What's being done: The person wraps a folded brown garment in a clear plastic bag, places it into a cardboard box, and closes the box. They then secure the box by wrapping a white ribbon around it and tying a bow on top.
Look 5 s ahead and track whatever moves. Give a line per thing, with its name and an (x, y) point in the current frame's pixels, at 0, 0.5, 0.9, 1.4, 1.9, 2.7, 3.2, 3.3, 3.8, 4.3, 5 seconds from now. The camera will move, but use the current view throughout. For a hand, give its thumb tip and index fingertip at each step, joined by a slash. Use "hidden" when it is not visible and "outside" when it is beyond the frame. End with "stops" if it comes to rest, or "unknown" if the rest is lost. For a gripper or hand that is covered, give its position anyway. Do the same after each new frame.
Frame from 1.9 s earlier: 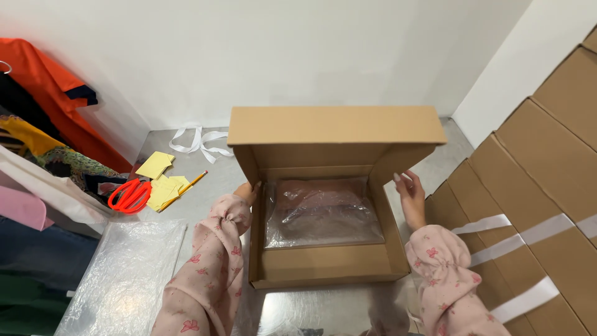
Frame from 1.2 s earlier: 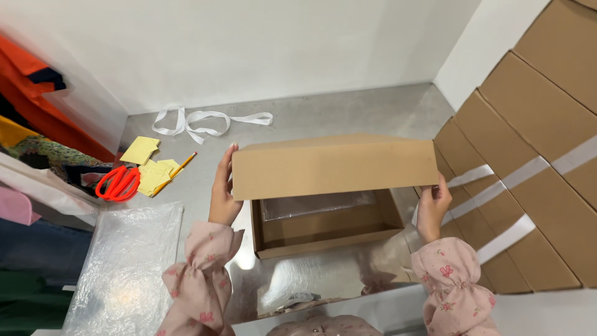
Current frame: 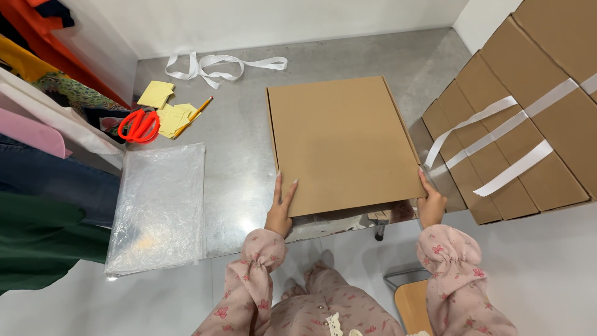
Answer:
brown cardboard box with hinged lid: (341, 147) (338, 137) (339, 133) (336, 128) (345, 141) stops
long white ribbon: (237, 66) (237, 66) (237, 66) (237, 66) (237, 66) (237, 66) (261, 67) (270, 73) (308, 116) (291, 150) (307, 159)
left hand: (284, 218)/(300, 181) (298, 210)/(294, 177) (292, 192)/(293, 174) (279, 176)/(276, 164) (236, 134)/(238, 135) (261, 81)/(254, 75) (285, 90)/(285, 90) (295, 98)/(296, 95) (321, 154)/(318, 141) (255, 168)/(256, 168) (327, 171)/(320, 164)
right hand: (424, 194)/(422, 172) (416, 199)/(414, 176) (388, 184)/(403, 159) (379, 149)/(380, 136) (294, 106)/(292, 100) (299, 88)/(300, 82) (303, 94)/(305, 88) (308, 98)/(308, 91) (337, 111)/(313, 122) (432, 112)/(423, 105) (312, 160)/(305, 159)

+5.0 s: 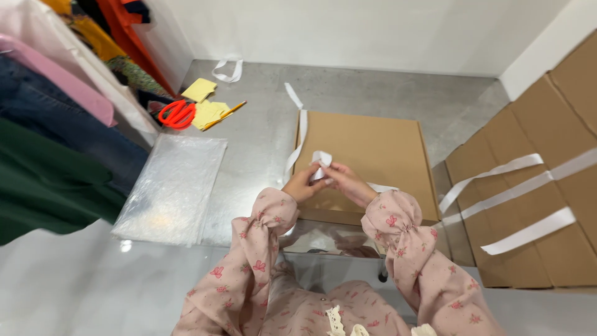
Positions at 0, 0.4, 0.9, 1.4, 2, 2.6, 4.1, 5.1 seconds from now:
long white ribbon: (315, 164) (317, 172) (319, 168) (330, 175) (349, 180) (353, 186) (356, 276) (355, 258)
left hand: (333, 182)/(328, 173) (320, 177)/(320, 177) (319, 172)/(318, 175) (323, 175)/(322, 173) (335, 181)/(334, 180) (358, 180)/(358, 183) (279, 260)/(280, 254) (275, 249)/(272, 234)
right hand: (320, 167)/(315, 165) (345, 157)/(343, 157) (369, 188)/(369, 168) (396, 178)/(403, 158) (393, 186)/(394, 188) (384, 190)/(381, 190) (456, 266)/(448, 278) (440, 248)/(428, 248)

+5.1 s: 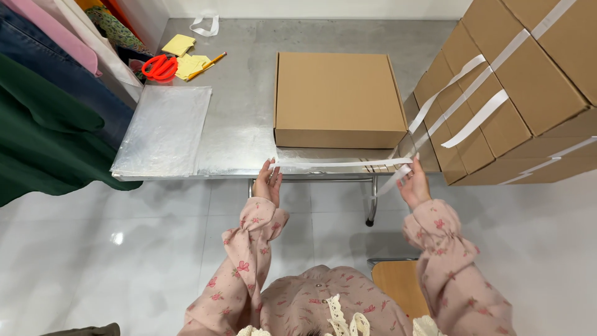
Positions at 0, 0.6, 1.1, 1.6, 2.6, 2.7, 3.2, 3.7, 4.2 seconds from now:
long white ribbon: (343, 164) (338, 159) (335, 159) (330, 155) (401, 146) (400, 146) (397, 142) (398, 135) (398, 93)
left hand: (271, 170)/(267, 162) (266, 154)/(267, 153) (270, 152)/(270, 151) (264, 144)/(260, 152) (263, 145)/(262, 150) (257, 147)/(261, 146) (259, 138)/(251, 148) (263, 127)/(246, 145) (268, 71)/(269, 73)
right hand: (417, 155)/(407, 159) (410, 154)/(407, 159) (403, 156)/(401, 153) (395, 149)/(399, 152) (389, 147)/(393, 149) (389, 147)/(395, 150) (389, 138)/(395, 143) (390, 135)/(393, 137) (395, 92)/(391, 89)

